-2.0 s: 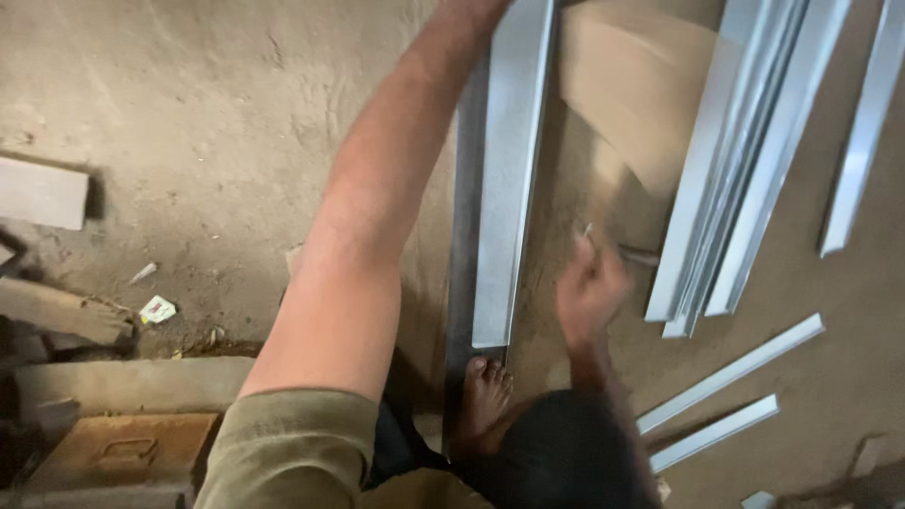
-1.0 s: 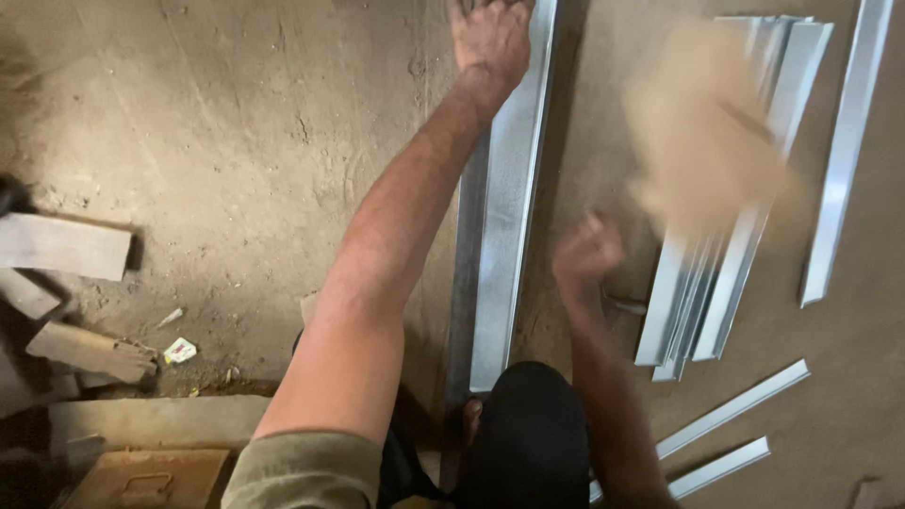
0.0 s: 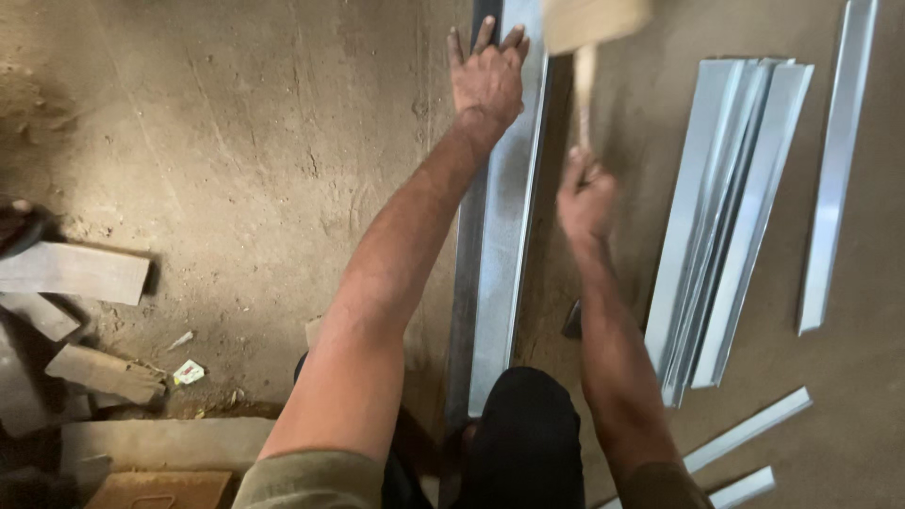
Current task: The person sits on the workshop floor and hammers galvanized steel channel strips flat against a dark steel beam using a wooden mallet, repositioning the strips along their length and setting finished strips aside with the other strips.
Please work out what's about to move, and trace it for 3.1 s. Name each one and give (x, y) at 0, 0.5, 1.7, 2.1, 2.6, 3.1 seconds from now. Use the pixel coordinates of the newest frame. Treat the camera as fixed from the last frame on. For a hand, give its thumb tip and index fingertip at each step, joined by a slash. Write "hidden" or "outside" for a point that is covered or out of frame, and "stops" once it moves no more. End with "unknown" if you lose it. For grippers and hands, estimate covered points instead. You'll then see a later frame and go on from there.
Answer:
wooden mallet: (590, 40) (691, 60) (623, 319) (528, 409) (525, 417) (525, 417)
galvanized steel channel strip: (511, 170) (511, 165) (508, 198) (511, 249) (501, 341) (490, 346)
wide-blade steel chisel: (577, 321) (577, 321) (577, 321) (577, 321) (624, 431) (612, 414)
left hand: (514, 105)/(528, 30) (511, 92)/(531, 33) (515, 119)/(530, 41) (526, 308)/(475, 256) (519, 322)/(511, 290) (506, 293)/(505, 262)
right hand: (586, 160)/(583, 155) (612, 146)/(602, 145) (559, 364)/(558, 364) (545, 424)/(558, 412) (604, 378)/(624, 353) (592, 361)/(614, 345)

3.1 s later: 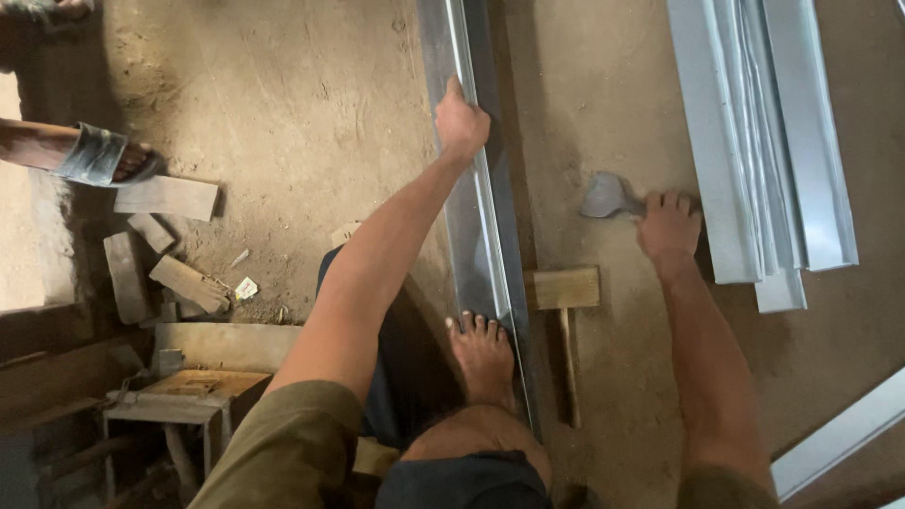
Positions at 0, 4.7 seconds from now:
galvanized steel channel strip: (481, 184) (495, 292)
wide-blade steel chisel: (625, 202) (538, 372)
left hand: (471, 99)/(463, 68) (487, 199)/(481, 182)
right hand: (627, 210)/(651, 185) (553, 350)/(550, 366)

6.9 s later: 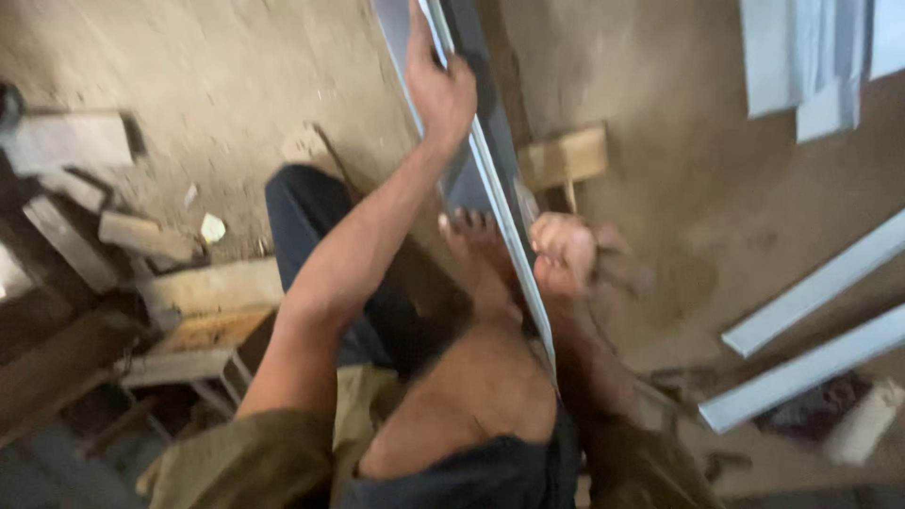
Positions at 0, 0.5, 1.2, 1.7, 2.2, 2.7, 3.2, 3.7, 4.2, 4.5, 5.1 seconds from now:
galvanized steel channel strip: (489, 177) (499, 202) (514, 237) (508, 226) (507, 221) (505, 224) (502, 209) (502, 223) (490, 193) (510, 192) (509, 108)
wide-blade steel chisel: (568, 240) (542, 217) (562, 216) (537, 169) (519, 84) (501, 59) (478, 18) (486, 63) (551, 88) (636, 22) (636, 22)
left hand: (448, 52)/outside (469, 118)/(446, 55) (467, 136)/(439, 83) (467, 135)/(441, 86) (462, 128)/(439, 84) (461, 130)/(438, 85) (459, 124)/(430, 82) (460, 124)/(434, 80) (461, 125)/(432, 76) (496, 114)/(409, 57) (495, 63)/(497, 16)
right hand: (560, 229)/(556, 245) (565, 208)/(560, 224) (555, 189)/(555, 215) (548, 128)/(537, 150) (515, 63)/(518, 86) (501, 7)/(505, 38) outside/(483, 4) (483, 5)/(492, 29) (586, 16)/(574, 50) (566, 194)/(565, 183) (502, 140)/(511, 107)

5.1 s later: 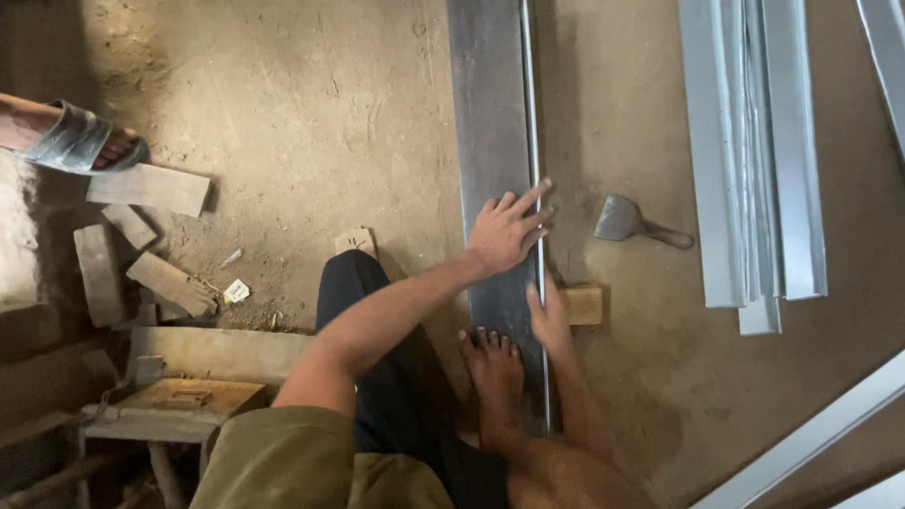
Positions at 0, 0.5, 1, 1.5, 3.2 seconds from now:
wooden mallet: (577, 308) (577, 308) (577, 308) (577, 308) (598, 349)
galvanized steel channel strip: (543, 262) (535, 231) (531, 213) (532, 211) hidden
left hand: (542, 229)/(551, 200) (527, 217)/(549, 194) (531, 205)/(554, 176) (530, 187)/(551, 166) unknown
right hand: (532, 284)/(540, 261) (520, 243)/(522, 228) (517, 236)/(520, 225) (510, 234)/(524, 214) (582, 422)/(593, 420)

